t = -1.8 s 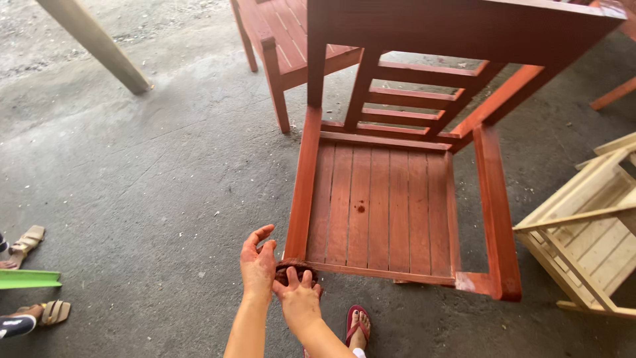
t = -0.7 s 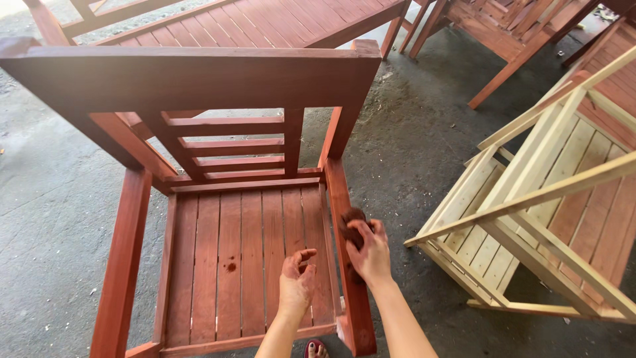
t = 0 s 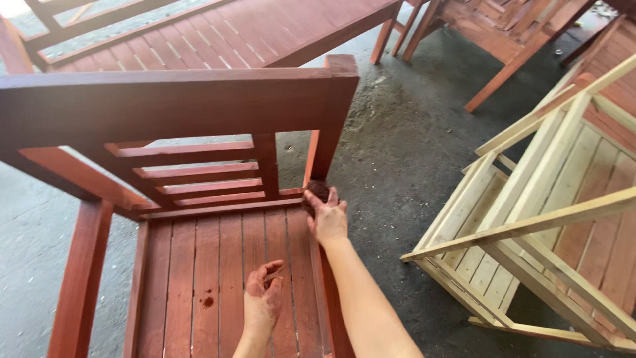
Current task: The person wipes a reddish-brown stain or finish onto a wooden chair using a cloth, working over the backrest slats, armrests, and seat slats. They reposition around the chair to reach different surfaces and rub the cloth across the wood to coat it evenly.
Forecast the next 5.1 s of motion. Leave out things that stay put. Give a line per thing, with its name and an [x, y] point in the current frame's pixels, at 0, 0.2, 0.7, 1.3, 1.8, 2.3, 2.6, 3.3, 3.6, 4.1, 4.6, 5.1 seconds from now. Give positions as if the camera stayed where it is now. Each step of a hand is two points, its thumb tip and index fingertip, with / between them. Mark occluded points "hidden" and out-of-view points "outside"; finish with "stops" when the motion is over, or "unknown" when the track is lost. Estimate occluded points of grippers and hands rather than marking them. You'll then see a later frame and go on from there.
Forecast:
dark reddish-brown cloth: [316, 196] [319, 214] [337, 305] outside outside [323, 337] [329, 337] [308, 216] [307, 223] [321, 327] [306, 228] [309, 251]
left hand: [280, 278]/[281, 262] [280, 280]/[282, 265] [275, 340]/[280, 320] outside outside [254, 304]/[249, 278] [245, 286]/[241, 262] [244, 293]/[241, 268] stops
right hand: [308, 218]/[303, 188] [312, 239]/[305, 210] [328, 333]/[316, 301] outside outside/[276, 351] [306, 333]/[332, 318] [310, 327]/[339, 321] [295, 224]/[319, 204] [299, 233]/[312, 208] [306, 349]/[323, 314] [297, 236]/[312, 213] [302, 264]/[310, 237]

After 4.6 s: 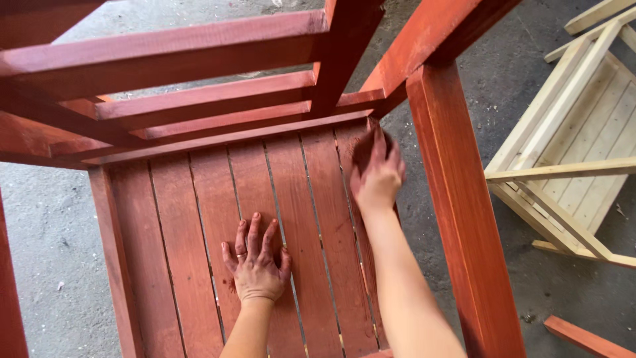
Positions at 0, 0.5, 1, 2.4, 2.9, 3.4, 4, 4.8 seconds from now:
dark reddish-brown cloth: [371, 151] [378, 187] [369, 163] [252, 188] [267, 327] [208, 160] [264, 342] [262, 237]
left hand: [285, 251]/[274, 217] [285, 250]/[275, 216] [284, 251]/[275, 217] [192, 255]/[183, 230] [189, 274]/[181, 246] [187, 269]/[174, 236] [189, 266]/[179, 236] [211, 241]/[197, 214]
right hand: [354, 165]/[383, 126] [366, 205]/[380, 166] [361, 186]/[371, 149] [261, 215]/[258, 162] [249, 348]/[255, 319] [176, 170]/[177, 141] outside/[242, 339] [241, 239]/[239, 218]

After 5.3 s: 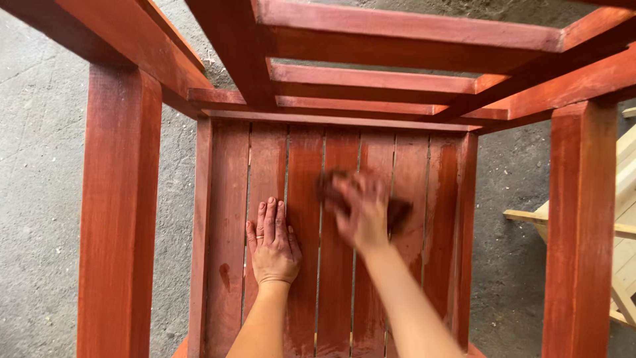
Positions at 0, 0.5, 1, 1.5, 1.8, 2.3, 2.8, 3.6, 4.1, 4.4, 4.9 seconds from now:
dark reddish-brown cloth: [352, 197] [377, 203] [378, 275] [384, 279] [397, 150] [410, 278] [420, 221] [431, 189] [441, 153] [441, 213] [445, 185]
right hand: [325, 202]/[329, 176] [356, 197]/[377, 178] [352, 289]/[355, 267] [364, 285]/[364, 266] [374, 139]/[382, 118] [392, 264]/[411, 251] [402, 211]/[423, 194] [416, 203]/[425, 180] [426, 153]/[442, 130] [426, 223]/[436, 200] [433, 177]/[455, 161]

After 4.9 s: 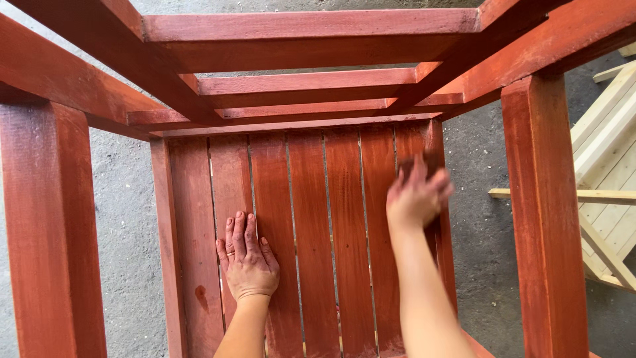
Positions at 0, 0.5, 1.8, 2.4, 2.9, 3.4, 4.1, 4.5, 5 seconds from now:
dark reddish-brown cloth: [417, 171] [412, 138] [229, 226] [247, 342] [195, 159] [215, 357] [195, 133] [234, 228] [232, 149]
left hand: [262, 235]/[249, 211] [263, 233]/[249, 206] [224, 337]/[204, 316] [200, 357]/[185, 330] [208, 327]/[180, 302] [258, 286]/[225, 244] [192, 277]/[167, 254] [173, 201]/[173, 200] [190, 191]/[172, 199]
right hand: [405, 164]/[424, 146] [398, 152]/[407, 122] [243, 241]/[217, 205] outside/[236, 354] [195, 178]/[188, 146] outside/[199, 357] [191, 152]/[178, 117] [251, 244]/[211, 216] [225, 162]/[217, 125]

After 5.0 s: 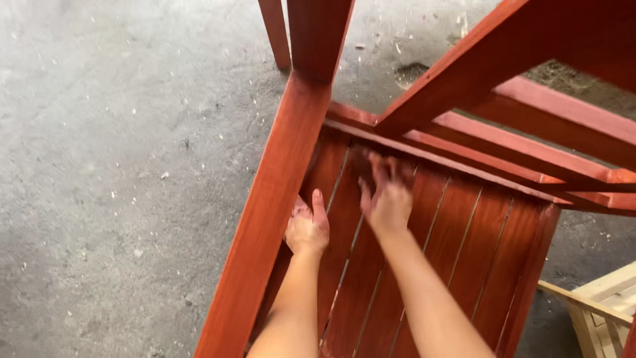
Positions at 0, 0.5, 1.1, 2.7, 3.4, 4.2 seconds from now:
dark reddish-brown cloth: [373, 167] [368, 152] [353, 147] [329, 293] [339, 130] [265, 329]
left hand: [318, 186]/[289, 182] [322, 190]/[291, 189] [322, 188]/[291, 187] [291, 251]/[278, 228] [287, 275]/[280, 255] [322, 305]/[297, 271]
right hand: [359, 175]/[372, 143] [358, 165]/[369, 137] [342, 155]/[356, 124] [287, 282]/[284, 280] [305, 135]/[308, 117] [277, 354]/[272, 340]

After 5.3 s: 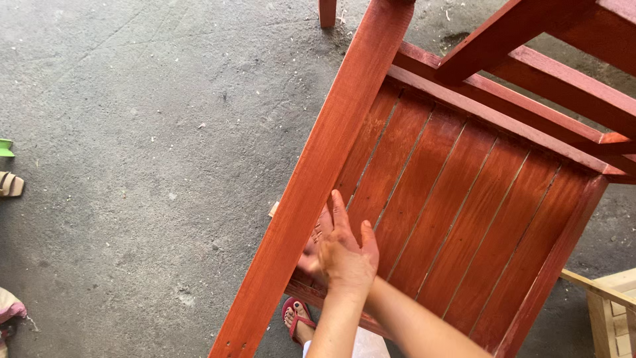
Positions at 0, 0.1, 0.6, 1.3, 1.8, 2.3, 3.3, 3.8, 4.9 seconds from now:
dark reddish-brown cloth: hidden hidden [395, 88] [349, 199] [308, 296] [372, 328] [353, 335] outside outside
left hand: [367, 223]/[332, 190] [376, 219]/[341, 185] [377, 199]/[344, 170] [344, 257]/[323, 230] [346, 333]/[335, 293] [306, 297]/[311, 277] [330, 328]/[334, 303] outside/[374, 340] outside
right hand: [319, 268]/[318, 259] [333, 238]/[330, 231] [366, 98]/[377, 77] [310, 243]/[313, 222] [344, 302]/[321, 274] [369, 354]/[372, 320] [353, 352]/[348, 321] outside outside

